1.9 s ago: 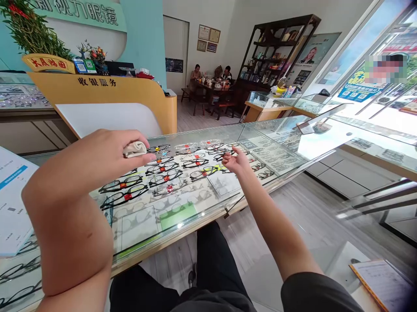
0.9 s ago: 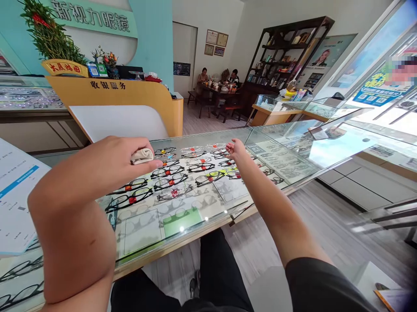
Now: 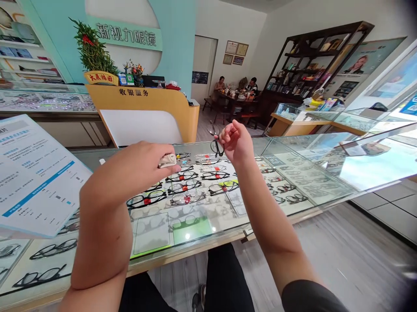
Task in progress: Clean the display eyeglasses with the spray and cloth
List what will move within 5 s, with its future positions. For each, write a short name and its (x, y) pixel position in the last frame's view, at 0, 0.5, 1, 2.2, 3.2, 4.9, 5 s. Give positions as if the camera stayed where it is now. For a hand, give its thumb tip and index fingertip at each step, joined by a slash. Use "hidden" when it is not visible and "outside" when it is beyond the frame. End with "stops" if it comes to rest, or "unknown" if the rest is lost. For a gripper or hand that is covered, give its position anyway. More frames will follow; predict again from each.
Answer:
black round-framed eyeglasses: (216, 144) (197, 151) (182, 154) (186, 159) (185, 152) (184, 148) (186, 148)
beige cleaning cloth: (167, 160) (189, 147) (204, 173) (186, 192) (185, 198) (141, 199) (136, 183)
left hand: (179, 168)/(167, 169) (198, 158)/(186, 159) (185, 158)/(175, 162) (183, 160)/(177, 160) (172, 154)/(170, 152) (140, 143)/(143, 152) (140, 154)/(138, 157)
right hand: (232, 118)/(232, 131) (217, 130)/(217, 153) (190, 150)/(194, 155) (187, 155)/(192, 156) (189, 152)/(191, 155) stops

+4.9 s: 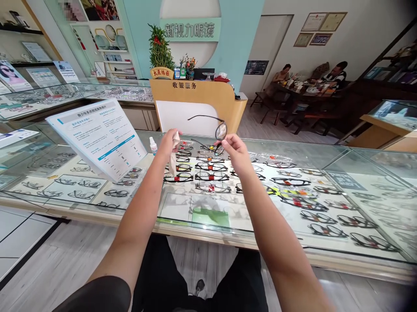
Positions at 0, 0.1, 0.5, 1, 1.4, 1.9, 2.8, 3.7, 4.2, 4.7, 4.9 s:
black round-framed eyeglasses: (218, 136) (220, 136) (218, 137) (222, 136) (224, 133) (226, 136) (207, 146) (219, 142) stops
small white spray bottle: (154, 146) (154, 146) (160, 136) (152, 143) (150, 142) (176, 138) (193, 142) (182, 136) (162, 141) (149, 144) (148, 144)
left hand: (181, 127)/(181, 135) (179, 137)/(176, 140) (165, 135)/(163, 133) (161, 144)/(152, 141) (159, 139)/(153, 140) (181, 134)/(177, 131) (198, 134)/(197, 145) (183, 128)/(184, 138) unknown
right hand: (221, 140)/(224, 144) (222, 139)/(225, 142) (220, 141)/(224, 144) (223, 138)/(225, 141) (227, 136)/(228, 140) (225, 138)/(229, 142) (206, 149)/(210, 153) (220, 140)/(220, 144) stops

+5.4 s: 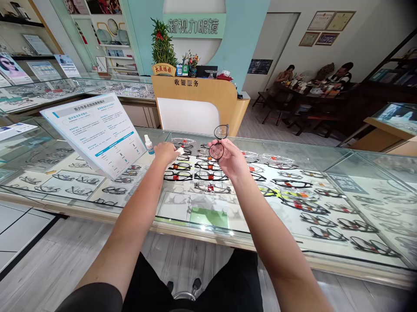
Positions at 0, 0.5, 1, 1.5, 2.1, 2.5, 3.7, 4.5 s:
black round-framed eyeglasses: (219, 141) (226, 137) (227, 137) (221, 140) (220, 140) (220, 140) stops
beige cleaning cloth: (179, 153) (188, 145) (213, 159) (207, 163) (208, 164) (209, 162) stops
left hand: (178, 152)/(176, 152) (184, 128)/(185, 131) (212, 141)/(214, 146) (212, 140)/(215, 145) (212, 140)/(215, 146) (220, 153)/(217, 148) (224, 160)/(220, 150) (218, 149)/(212, 151)
right hand: (220, 139)/(223, 143) (228, 135)/(229, 140) (228, 135)/(228, 141) (220, 138)/(222, 144) stops

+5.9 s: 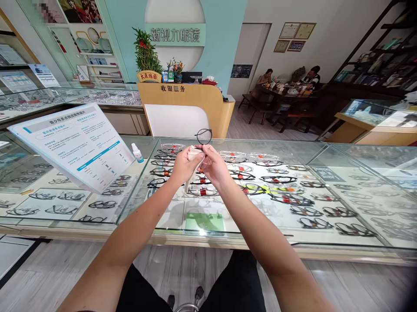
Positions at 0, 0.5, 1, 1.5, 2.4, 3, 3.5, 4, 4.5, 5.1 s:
black round-framed eyeglasses: (203, 145) (206, 143) (202, 145) (205, 143) (203, 144) (203, 146) (194, 151) stops
beige cleaning cloth: (193, 163) (199, 169) (196, 167) (198, 169) (197, 168) (191, 165) (187, 164) (188, 159) (191, 159) (188, 159)
left hand: (209, 155)/(202, 152) (205, 153)/(205, 155) (209, 155)/(203, 152) (208, 159)/(206, 153) (199, 147)/(200, 151) (190, 139)/(192, 149) (182, 133)/(185, 143) (196, 147)/(193, 147) (195, 145)/(195, 146) (198, 148)/(195, 149)
right hand: (203, 145)/(201, 150) (206, 142)/(207, 146) (203, 145)/(202, 148) (206, 142)/(208, 146) (202, 145)/(204, 149) (204, 146)/(206, 149) (194, 155)/(197, 157) (195, 155)/(196, 157) (196, 154)/(197, 156) (192, 158)/(192, 158)

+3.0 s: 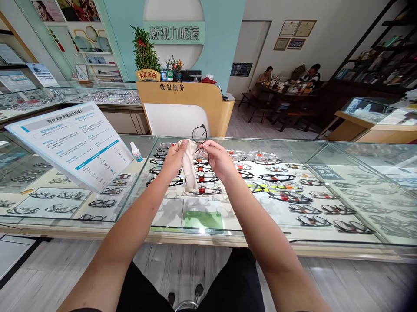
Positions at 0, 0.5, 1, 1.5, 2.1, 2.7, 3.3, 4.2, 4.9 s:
black round-framed eyeglasses: (201, 145) (192, 150) stops
beige cleaning cloth: (189, 164) (186, 163) (187, 158) (190, 157) (186, 157) (187, 156) (184, 159) (189, 160) (190, 155)
left hand: (188, 138)/(190, 147) (180, 131)/(183, 142) (194, 145)/(191, 145) (193, 144)/(194, 144) (196, 146)/(193, 147) (195, 147)/(196, 145) (193, 143)/(191, 149) (199, 156)/(192, 150) (198, 149)/(192, 147)
right hand: (202, 145)/(204, 148) (192, 153)/(195, 155) (193, 154)/(195, 155) (194, 152)/(195, 155) (190, 157)/(190, 156) (190, 154)/(193, 158) (190, 159)/(190, 158) (192, 156)/(196, 161) (192, 154)/(196, 159)

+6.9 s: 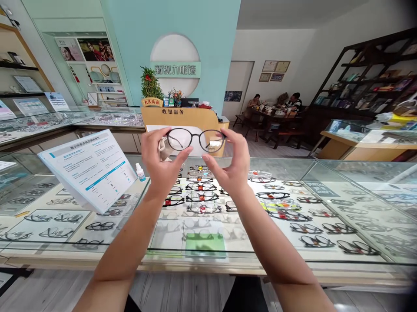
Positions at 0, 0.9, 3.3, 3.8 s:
black round-framed eyeglasses: (196, 140) (206, 127) (206, 129) (210, 130)
beige cleaning cloth: (162, 150) (175, 140) (172, 137) (176, 136)
left hand: (194, 148)/(170, 129) (201, 136)/(183, 121) (203, 138)/(182, 119) (206, 143)/(186, 121)
right hand: (203, 155)/(216, 129) (219, 139)/(225, 119) outside/(244, 281) unknown

